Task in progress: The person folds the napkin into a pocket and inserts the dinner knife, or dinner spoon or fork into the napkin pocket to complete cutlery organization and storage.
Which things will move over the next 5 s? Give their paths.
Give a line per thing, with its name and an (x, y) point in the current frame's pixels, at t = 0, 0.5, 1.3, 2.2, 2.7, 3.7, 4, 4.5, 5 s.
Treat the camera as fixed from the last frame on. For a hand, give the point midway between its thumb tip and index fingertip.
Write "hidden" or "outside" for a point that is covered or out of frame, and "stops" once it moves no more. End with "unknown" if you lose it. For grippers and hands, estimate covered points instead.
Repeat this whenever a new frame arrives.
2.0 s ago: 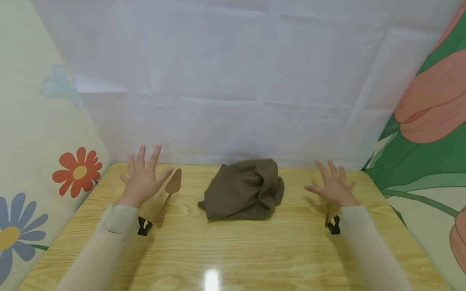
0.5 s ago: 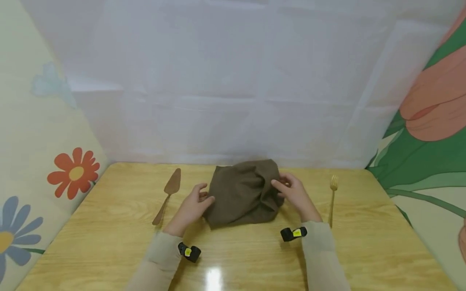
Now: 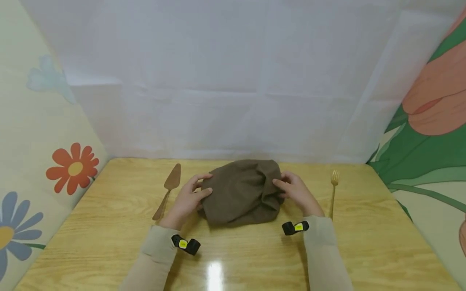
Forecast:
brown cloth napkin: (242, 192) (242, 190) (246, 195) (244, 202) (246, 194) (242, 195) (234, 199) (236, 187) (238, 170)
left hand: (198, 181) (192, 176) (190, 175) (198, 184) (181, 167) (167, 170) (161, 168) (156, 158) (156, 154)
right hand: (259, 180) (272, 169) (273, 169) (273, 183) (283, 178) (275, 179) (263, 204) (279, 182) (311, 152)

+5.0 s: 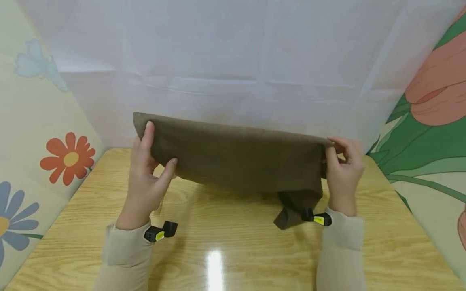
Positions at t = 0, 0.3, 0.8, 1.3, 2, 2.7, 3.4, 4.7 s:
brown cloth napkin: (236, 160) (243, 180) (247, 184) (249, 183) (250, 179) (250, 169) (249, 186) (241, 199)
left hand: (151, 143) (184, 158) (191, 190) (185, 183) (184, 170) (183, 162) (173, 163) (178, 176)
right hand: (310, 142) (283, 155) (290, 175) (294, 193) (289, 178) (299, 154) (290, 175) (283, 180)

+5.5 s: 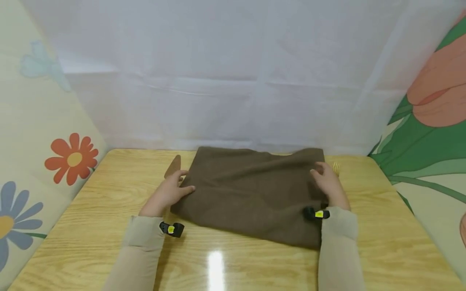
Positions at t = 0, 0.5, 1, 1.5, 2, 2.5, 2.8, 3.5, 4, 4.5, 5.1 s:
brown cloth napkin: (252, 195) (251, 196) (251, 195) (253, 195) (255, 197) (256, 194) (257, 198) (252, 216) (252, 215) (251, 220) (250, 224)
left hand: (178, 179) (174, 189) (175, 184) (181, 183) (185, 206) (168, 187) (173, 189) (166, 198) (174, 175) (170, 179) (176, 169)
right hand: (296, 166) (274, 184) (267, 177) (300, 191) (311, 221) (324, 199) (326, 203) (319, 219) (298, 175) (302, 185) (290, 166)

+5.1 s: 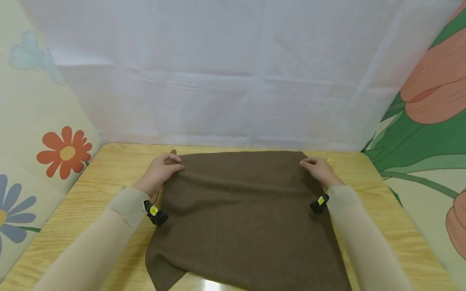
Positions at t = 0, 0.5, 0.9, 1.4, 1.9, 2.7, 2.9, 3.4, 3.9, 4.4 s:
brown cloth napkin: (245, 218) (244, 211) (244, 197) (248, 197) (248, 201) (241, 208) stops
left hand: (171, 164) (172, 152) (162, 132) (172, 151) (170, 247) unknown
right hand: (285, 161) (288, 151) (300, 133) (282, 152) (283, 226) (292, 241) (287, 212) (293, 164) (290, 161) (289, 156)

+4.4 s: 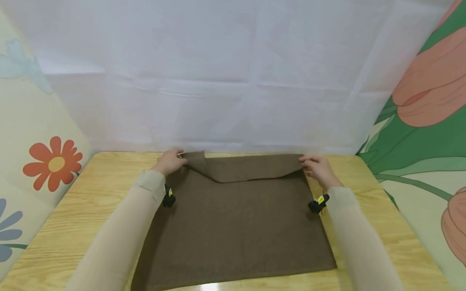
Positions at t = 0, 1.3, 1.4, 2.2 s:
brown cloth napkin: (237, 217) (240, 214) (240, 214) (239, 198)
left hand: (170, 154) (160, 144) (159, 142) (148, 118)
right hand: (285, 161) (303, 143) (303, 142) (309, 130)

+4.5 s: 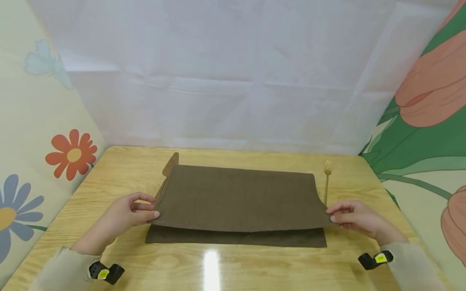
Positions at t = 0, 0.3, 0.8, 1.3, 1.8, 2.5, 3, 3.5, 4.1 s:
brown cloth napkin: (240, 204) (239, 206) (239, 207) (238, 210) stops
left hand: (145, 205) (144, 216) (140, 228) (135, 235) (134, 233) (134, 231) (133, 235) (177, 198) (223, 198)
right hand: (313, 213) (309, 222) (307, 227) (312, 234) (309, 238) (310, 242) (310, 242) (283, 200) (241, 195)

